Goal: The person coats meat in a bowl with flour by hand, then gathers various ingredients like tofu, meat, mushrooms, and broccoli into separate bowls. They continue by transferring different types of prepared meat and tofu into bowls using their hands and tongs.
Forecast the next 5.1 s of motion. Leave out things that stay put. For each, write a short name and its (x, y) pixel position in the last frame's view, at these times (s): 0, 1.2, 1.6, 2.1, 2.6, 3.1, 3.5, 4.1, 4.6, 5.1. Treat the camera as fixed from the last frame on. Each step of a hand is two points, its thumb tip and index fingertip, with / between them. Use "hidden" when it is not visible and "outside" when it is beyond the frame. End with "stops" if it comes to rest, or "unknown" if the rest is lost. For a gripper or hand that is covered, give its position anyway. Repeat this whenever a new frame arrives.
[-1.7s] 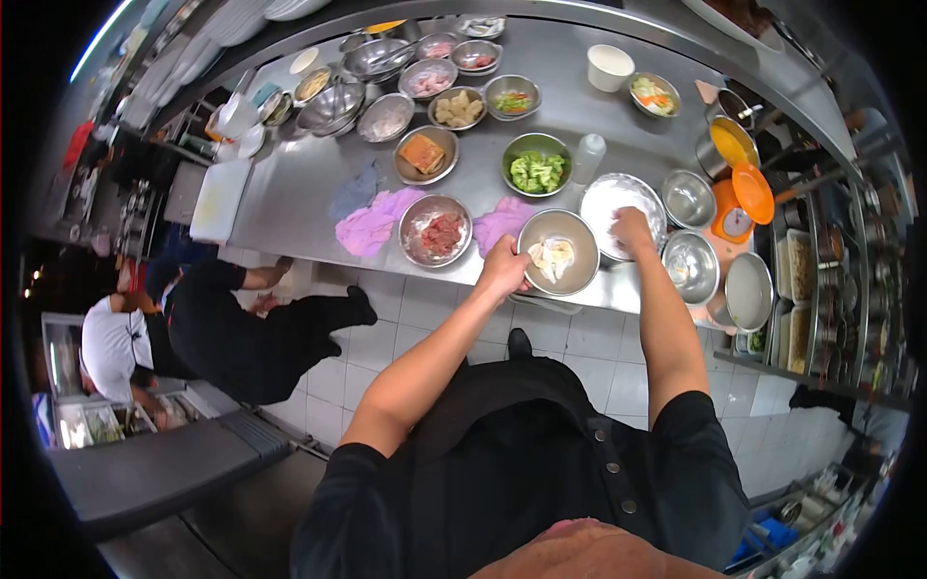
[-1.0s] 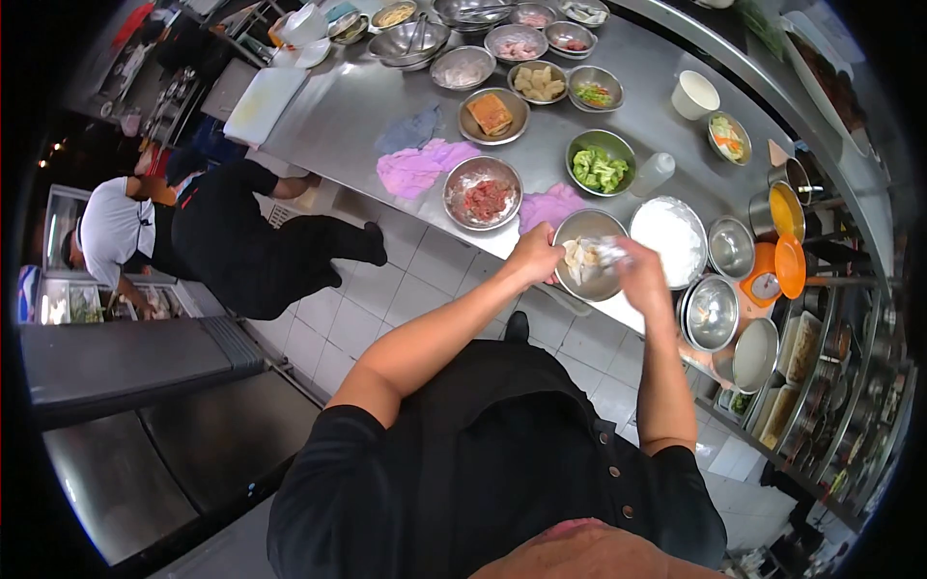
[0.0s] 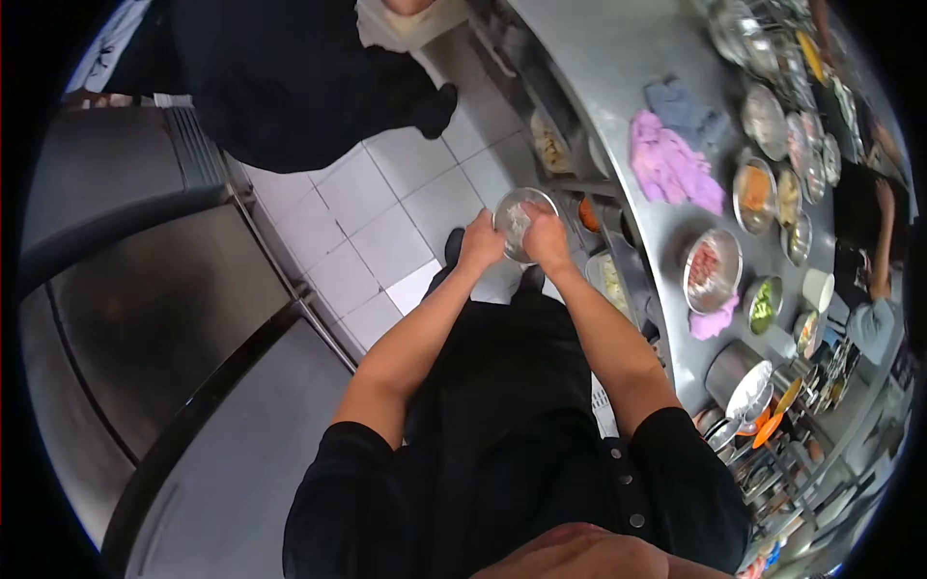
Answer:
small steel bowl of pale floured meat: (526, 224) (494, 174) (521, 179) (720, 142) (762, 128) stops
steel bowl of red raw meat: (711, 271) (711, 271) (711, 271) (711, 271) (755, 270) (797, 307) (811, 406) (797, 424) (794, 427) (826, 377)
pale yellow slices: hidden (549, 140) (517, 171) (722, 147) (767, 147) stops
left hand: (498, 226)/(493, 224) (480, 176)/(476, 180) (504, 176)/(498, 178) (716, 133)/(711, 128) (780, 230)/(771, 221) (812, 312)/(812, 303) (820, 410)/(821, 402) (800, 427)/(798, 426) (802, 429)/(800, 426) (834, 395)/(835, 386)
right hand: (530, 226)/(524, 206) (555, 138)/(566, 142) (553, 181)/(561, 173) (748, 312)/(742, 314) (772, 312)/(769, 310) (780, 371)/(780, 367) (780, 388)/(782, 382) (782, 403)/(786, 399) (790, 403)/(797, 391) (781, 395)/(783, 389)

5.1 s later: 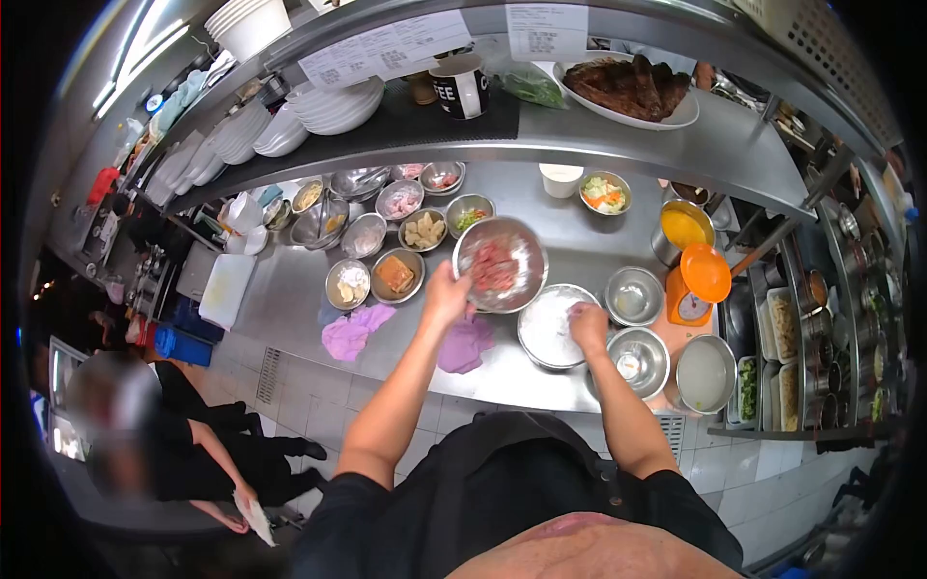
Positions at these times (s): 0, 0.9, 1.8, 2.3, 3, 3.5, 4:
steel bowl of red raw meat: (500, 265) (519, 307) (459, 297) (427, 285) (434, 272) stops
left hand: (475, 271)/(472, 267) (476, 315)/(478, 306) (432, 324)/(428, 319) (415, 308)/(412, 297) (450, 343)/(448, 337) (309, 239)/(314, 247) (302, 236)/(307, 239)
right hand: (572, 312)/(568, 308) (494, 321)/(488, 299) (601, 303)/(602, 286) (688, 369)/(690, 366) (694, 368)/(697, 366) (697, 342)/(701, 346) (650, 301)/(660, 312)

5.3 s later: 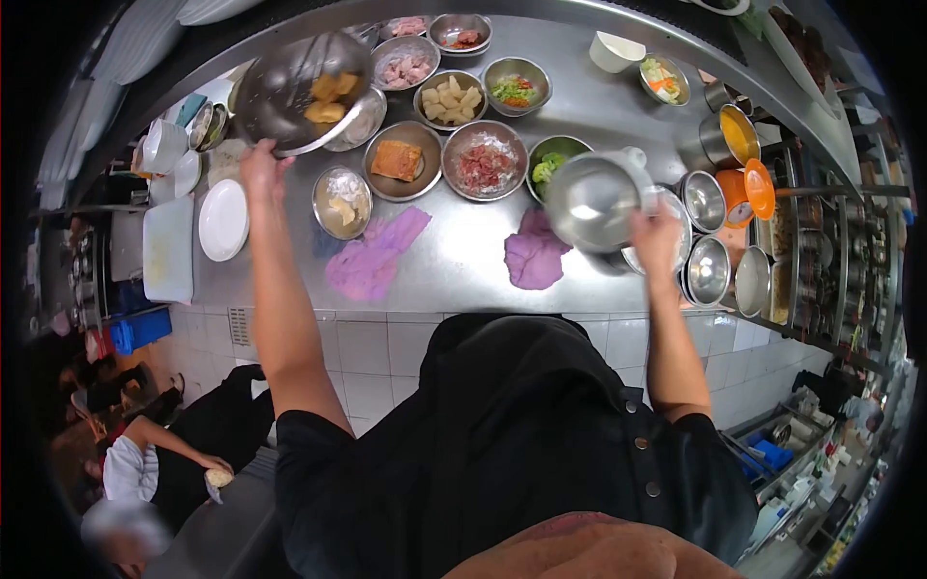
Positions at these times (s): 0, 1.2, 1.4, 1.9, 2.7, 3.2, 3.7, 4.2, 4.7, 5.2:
large steel mixing bowl: (303, 91) (427, 192) (402, 200) (299, 108) (283, 116) stops
metal tongs: (304, 80) (466, 210) (433, 219) (314, 115) (294, 84) stops
small steel bowl for tofu: (595, 203) (472, 251) stops
steel bowl of broccoli: (555, 165) (555, 165) (555, 165) (555, 165) (565, 172) (568, 176) (570, 175) (576, 145) (626, 91) (626, 91)
large steel mixing bowl: (338, 52) (338, 52) (338, 52) (338, 52) (338, 52) (338, 52) (338, 52) (361, 49) (390, 47) (593, 129)
metal tongs: (352, 44) (352, 44) (352, 44) (352, 44) hidden hidden hidden hidden hidden (582, 133)
fried tofu cubes: (330, 97) (473, 247) stops
left hand: (273, 137)/(272, 136) (379, 249)/(375, 249) (360, 255)/(356, 253) (290, 142)/(281, 142) (404, 125)/(407, 124) (451, 75)/(453, 74) (348, 60)/(355, 60) (333, 35)/(340, 35) (369, 27)/(376, 29) (548, 125)/(546, 131)
right hand: (640, 209)/(643, 207) (514, 203)/(514, 204) (475, 211)/(475, 207) (503, 252)/(513, 249) (561, 198)/(555, 210) (565, 199)/(561, 200) (571, 196)/(569, 195) (572, 166)/(569, 163) (599, 126)/(610, 137) (614, 174)/(598, 170)

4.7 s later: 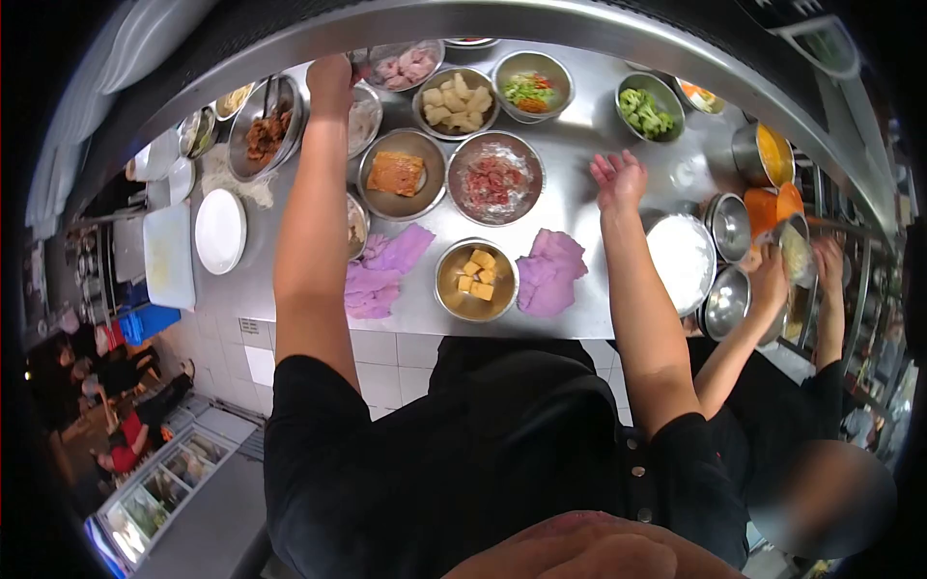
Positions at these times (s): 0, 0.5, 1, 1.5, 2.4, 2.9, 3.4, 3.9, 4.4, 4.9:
large steel mixing bowl: (267, 127) (267, 127) (267, 127) (259, 140) (455, 76) (462, 42) (295, 110) (254, 103) (260, 95) (260, 95)
metal tongs: (272, 96) (272, 96) (272, 96) (266, 111) (568, 76) (609, 111) (392, 81) (267, 99) (277, 99) (277, 99)
large steel mixing bowl: (374, 55) (617, 155) stops
small steel bowl with chopped vegetables: (532, 85) (532, 85) (532, 85) (532, 85) (532, 85) (532, 85) (532, 85) (531, 72) (530, 57) (568, 48)
fried meat pieces: (267, 133) (267, 133) (267, 133) (264, 147) (458, 62) (526, 85) (526, 85) (523, 69) (527, 54) (568, 46)
left hand: (345, 33)/(355, 33) (565, 154)/(562, 158) (424, 185)/(427, 177) (240, 172)/(246, 169) (390, 66)/(393, 55) (453, 44)/(448, 24) (274, 147)/(276, 142) (251, 134)/(259, 136) unknown
right hand: (624, 150)/(635, 158) (637, 210)/(619, 200) (595, 272)/(589, 267) (495, 233)/(493, 233) (573, 80)/(597, 80) (636, 120)/(644, 128) (496, 109)/(508, 108) (544, 77)/(543, 83) (546, 76)/(549, 83) (585, 74)/(591, 85)

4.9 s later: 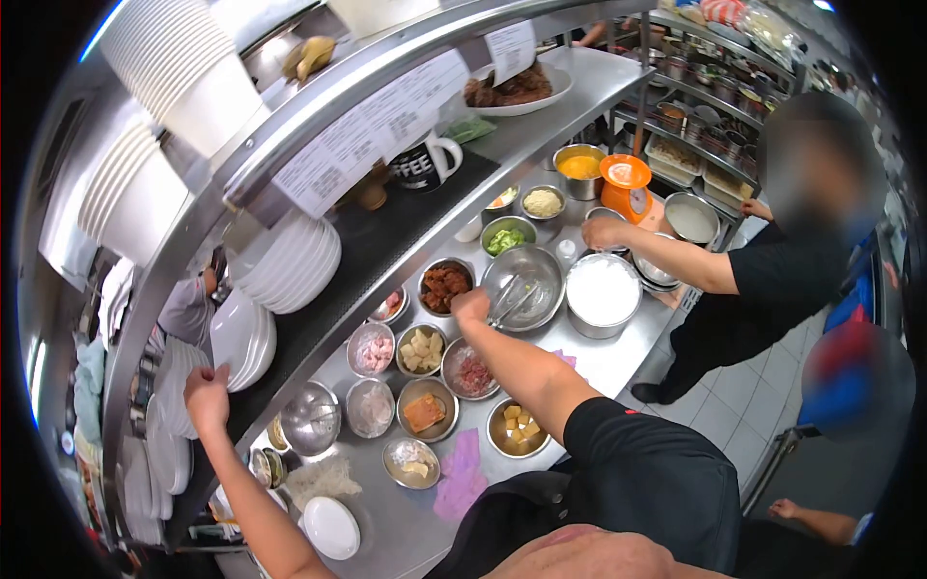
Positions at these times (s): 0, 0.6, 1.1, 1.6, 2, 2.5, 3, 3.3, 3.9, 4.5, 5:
small steel bowl for tofu: (517, 428) (517, 428) (517, 428) (517, 428) (517, 428) (517, 428) (517, 428) (525, 436) (557, 393) (610, 356) (601, 371)
small steel bowl with chopped vegetables: (445, 287) (486, 322) (537, 371) (526, 384) (488, 410) (477, 431) (470, 457) (441, 449) (441, 384) (455, 291) (462, 249)
small white dish: hidden (489, 351) (505, 388) (497, 412) (452, 434) (500, 464) (494, 482) (464, 475) hidden hidden hidden
white square plate: (239, 336) (240, 343) (236, 350) (314, 440) (388, 500) (502, 470) (497, 488) (469, 475) (470, 411) hidden hidden
fried tofu cubes: (520, 423) (520, 423) (520, 423) (520, 423) (520, 423) (520, 423) (520, 423) (525, 432) (555, 390) (608, 354) (598, 368)
fried meat pieces: (443, 287) (487, 323) (534, 375) (521, 393) (485, 417) (475, 437) (471, 460) (441, 451) (442, 386) hidden hidden
left hand: (222, 363)/(213, 375) (228, 322)/(209, 301) (213, 332)/(199, 326) (187, 436)/(180, 429) (360, 529)/(348, 520) (466, 469)/(455, 459) (464, 487)/(453, 479) (442, 480)/(429, 474) (440, 422)/(424, 412) (424, 249)/(424, 248) (436, 251)/(437, 249)
right hand: (461, 291)/(471, 292) (516, 320)/(519, 314) (564, 373)/(558, 364) (548, 387)/(538, 379) (511, 403)/(500, 397) (503, 419)/(497, 409) (546, 421)/(545, 410) (547, 418)/(549, 407) (589, 370)/(588, 367) (640, 343)/(646, 344) (624, 359)/(625, 358)

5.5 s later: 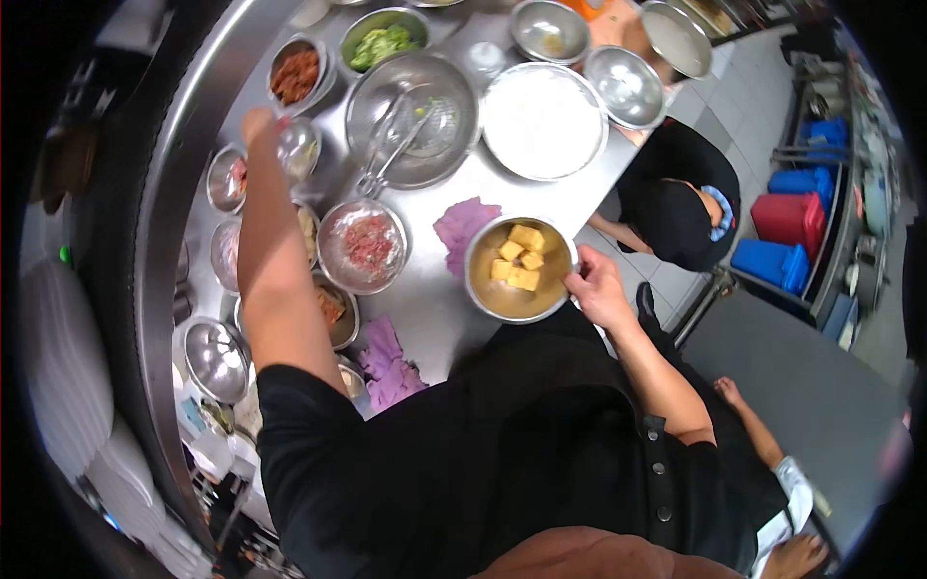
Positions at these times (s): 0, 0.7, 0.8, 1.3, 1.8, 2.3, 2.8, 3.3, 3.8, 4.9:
small steel bowl for tofu: (521, 268) (692, 318) (724, 329) (791, 323) (821, 247) (836, 176) (843, 132) (835, 60) (829, 39) hidden
fried tofu cubes: (519, 256) (693, 308) (725, 322) (790, 319) (820, 244) (834, 175) (841, 130) (833, 59) (827, 38) hidden
left hand: (265, 103)/(266, 102) (693, 315)/(687, 294) (733, 320)/(726, 308) (795, 312)/(794, 308) (824, 237)/(821, 233) (838, 172)/(836, 171) (847, 131)/(846, 130) (838, 59)/(836, 58) unknown
right hand: (568, 272)/(575, 273) (734, 325)/(731, 320) (757, 336)/(756, 333) (813, 344)/(811, 342) (810, 306)/(809, 307) (821, 265)/(820, 266) (851, 129)/(847, 126) unknown

